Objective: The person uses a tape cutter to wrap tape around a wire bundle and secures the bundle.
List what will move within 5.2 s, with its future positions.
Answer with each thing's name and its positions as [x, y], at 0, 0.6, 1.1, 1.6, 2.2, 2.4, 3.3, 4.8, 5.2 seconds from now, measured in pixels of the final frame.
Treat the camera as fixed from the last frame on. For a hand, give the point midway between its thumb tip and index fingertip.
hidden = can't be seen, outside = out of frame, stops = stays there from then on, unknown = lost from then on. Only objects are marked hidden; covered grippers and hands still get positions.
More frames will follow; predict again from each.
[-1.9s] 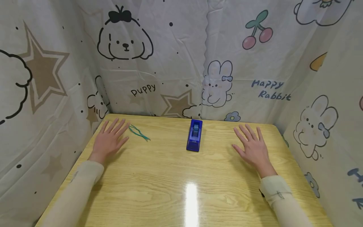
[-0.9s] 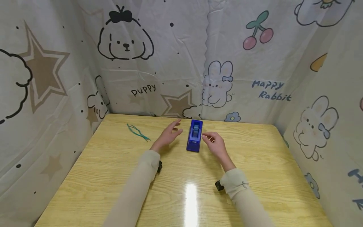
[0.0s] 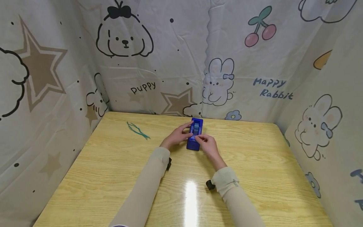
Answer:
right hand: [195, 136] [195, 136] [199, 135] [199, 136] [199, 135] [198, 135] [200, 133] [199, 144] [200, 148]

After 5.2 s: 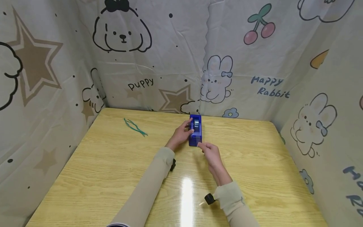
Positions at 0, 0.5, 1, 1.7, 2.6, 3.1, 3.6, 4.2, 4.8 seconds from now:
clear tape strip: [197, 137] [197, 140] [198, 143] [198, 148] [199, 152] [199, 155] [198, 158] [199, 162] [199, 165]
right hand: [197, 145] [198, 149] [198, 154] [197, 161] [197, 171] [197, 175] [196, 182] [198, 188] [197, 193]

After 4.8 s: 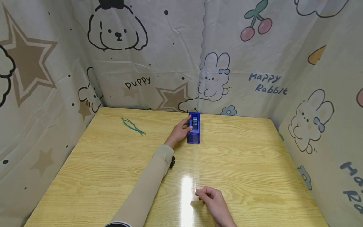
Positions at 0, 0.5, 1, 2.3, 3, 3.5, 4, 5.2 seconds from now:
left hand: [191, 120] [191, 120] [191, 120] [186, 121] [173, 119] [154, 116] [140, 118] [138, 126]

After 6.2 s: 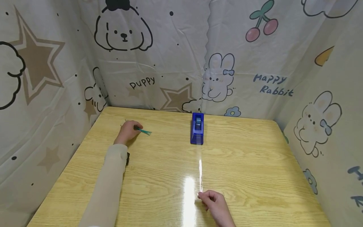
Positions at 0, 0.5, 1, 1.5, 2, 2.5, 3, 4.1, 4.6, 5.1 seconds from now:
green wire bundle: [137, 129] [138, 130] [138, 130] [140, 131] [142, 131] [142, 131] [148, 130] [153, 135] [151, 137] [147, 139]
left hand: [143, 129] [144, 130] [145, 130] [146, 131] [147, 131] [147, 130] [152, 129] [157, 134] [154, 136] [146, 139]

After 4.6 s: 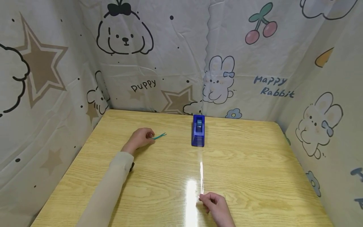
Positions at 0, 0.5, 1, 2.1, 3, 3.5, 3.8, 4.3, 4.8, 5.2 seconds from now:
green wire bundle: [152, 139] [148, 141] [148, 140] [148, 138] [150, 137] [152, 142] [153, 142] [152, 142] [159, 140] [168, 148]
left hand: [155, 138] [148, 141] [148, 141] [149, 139] [150, 139] [152, 141] [153, 142] [152, 142] [158, 141] [167, 147]

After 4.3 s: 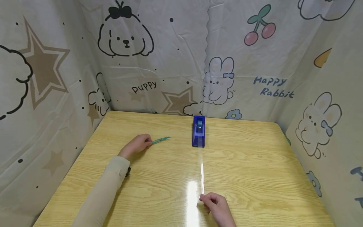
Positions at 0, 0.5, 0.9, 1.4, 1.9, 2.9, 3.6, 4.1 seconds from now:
green wire bundle: [153, 143] [159, 141] [169, 148] [177, 156] [179, 162] [195, 179] [199, 185] [198, 186]
left hand: [152, 142] [158, 141] [167, 148] [175, 156] [176, 161] [191, 177] [194, 184] [193, 185]

